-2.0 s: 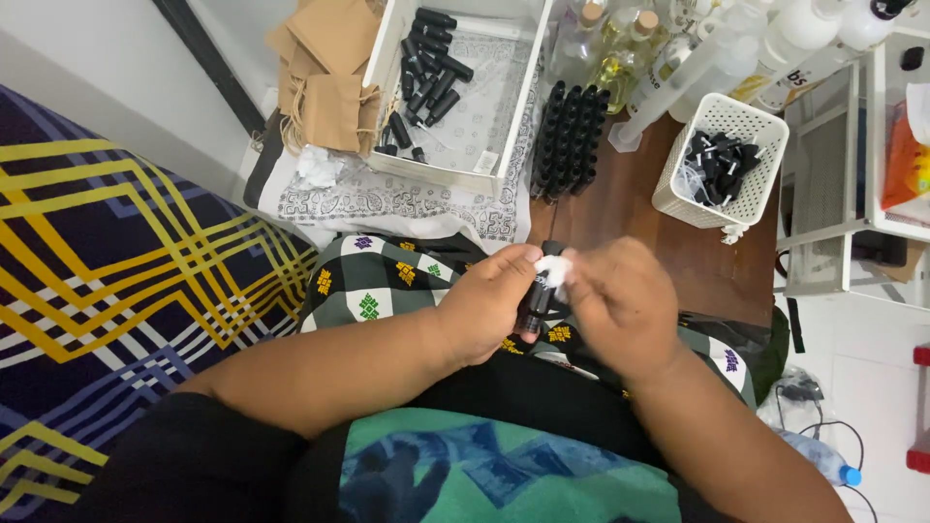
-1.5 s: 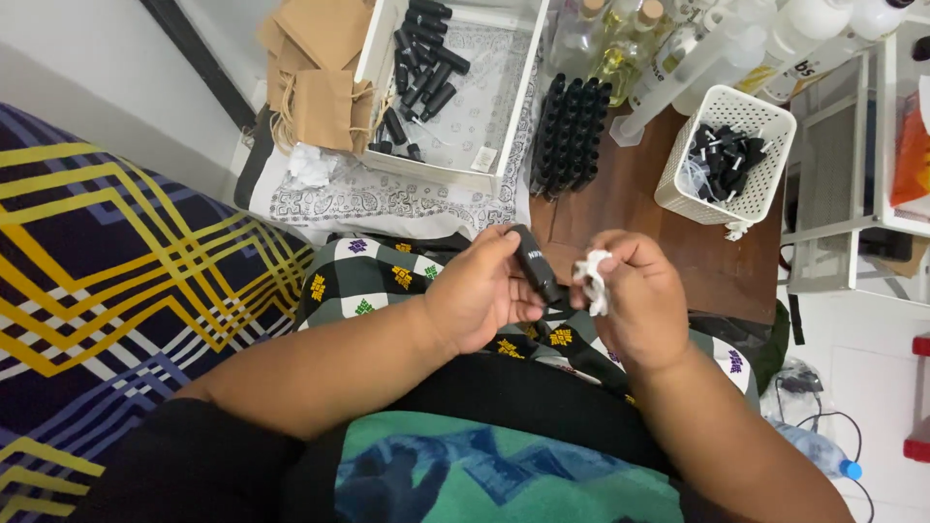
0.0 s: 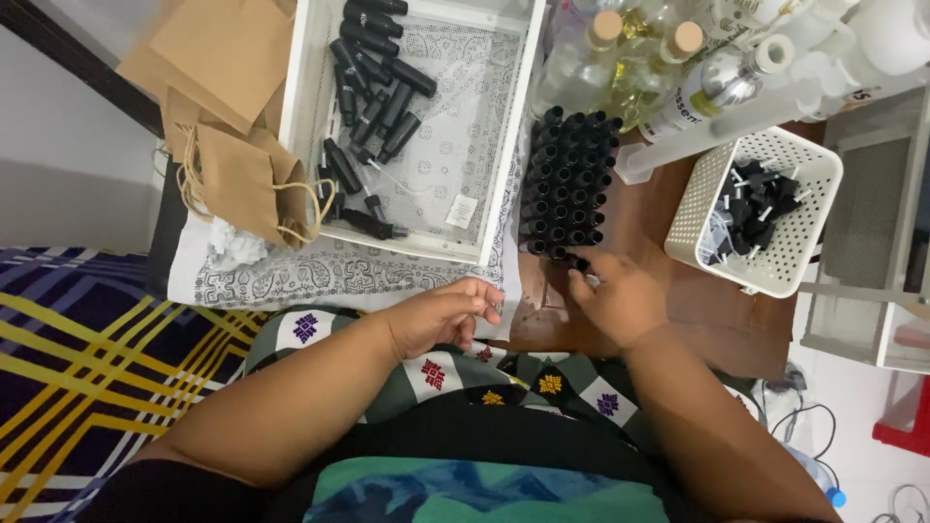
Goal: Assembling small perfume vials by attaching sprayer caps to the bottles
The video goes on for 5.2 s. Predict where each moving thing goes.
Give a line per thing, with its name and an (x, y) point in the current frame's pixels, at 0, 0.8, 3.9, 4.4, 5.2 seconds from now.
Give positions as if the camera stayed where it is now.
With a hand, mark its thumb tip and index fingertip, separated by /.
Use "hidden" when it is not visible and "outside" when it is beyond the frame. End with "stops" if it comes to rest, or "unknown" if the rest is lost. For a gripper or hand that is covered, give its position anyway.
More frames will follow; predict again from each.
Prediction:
black perfume vial: (577, 263) (573, 266) (574, 243) (574, 243) hidden
black perfume vial: hidden hidden hidden (375, 101) (516, 413)
left hand: (481, 304)/(498, 299) (477, 300)/(494, 296) (407, 117)/(400, 74) (356, 69)/(363, 51) (509, 417)/(521, 340)

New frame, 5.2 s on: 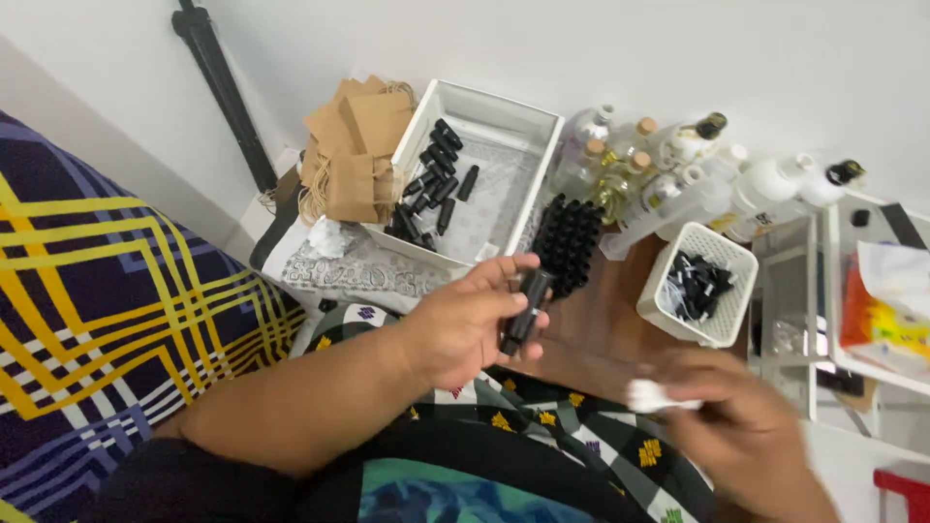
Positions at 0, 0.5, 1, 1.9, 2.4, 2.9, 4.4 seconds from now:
crumpled white tissue: (650, 395) (563, 417) (541, 437) (541, 376) (521, 418) (549, 408) (545, 434)
black perfume vial: (526, 309) (560, 414) (552, 401) (524, 390) (528, 396) (524, 421) (535, 419)
left hand: (523, 303)/(534, 266) (561, 398)/(571, 385) (549, 389)/(562, 383) (525, 362)/(534, 358) (521, 373)/(529, 370) (524, 388)/(527, 382) (539, 383)/(554, 392)
right hand: (672, 410)/(665, 388) (585, 428)/(585, 416) (560, 451)/(559, 436) (551, 398)/(547, 382) (538, 437)/(540, 419) (546, 439)/(543, 428) (547, 465)/(549, 447)

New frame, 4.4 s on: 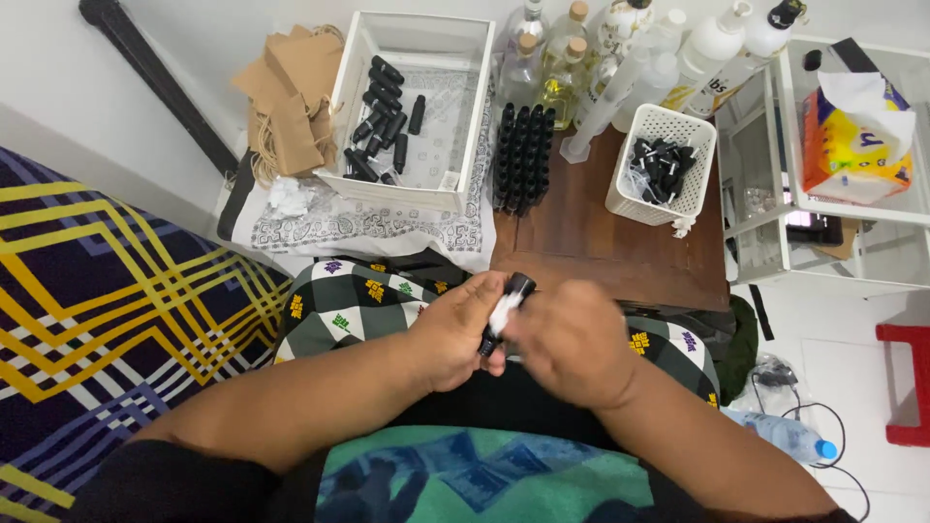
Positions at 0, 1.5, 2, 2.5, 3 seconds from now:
crumpled white tissue: (503, 311) (479, 294) (504, 242) (456, 282) (459, 222)
black perfume vial: (504, 312) (481, 292) (491, 288) (468, 266) (451, 261)
left hand: (501, 276)/(520, 285) (474, 255)/(496, 255) (485, 251)/(504, 256) (460, 236)/(479, 236) (435, 217)/(466, 231)
right hand: (509, 337)/(509, 322) (483, 304)/(485, 296) (504, 260)/(504, 259) (471, 285)/(467, 279) (463, 234)/(464, 228)

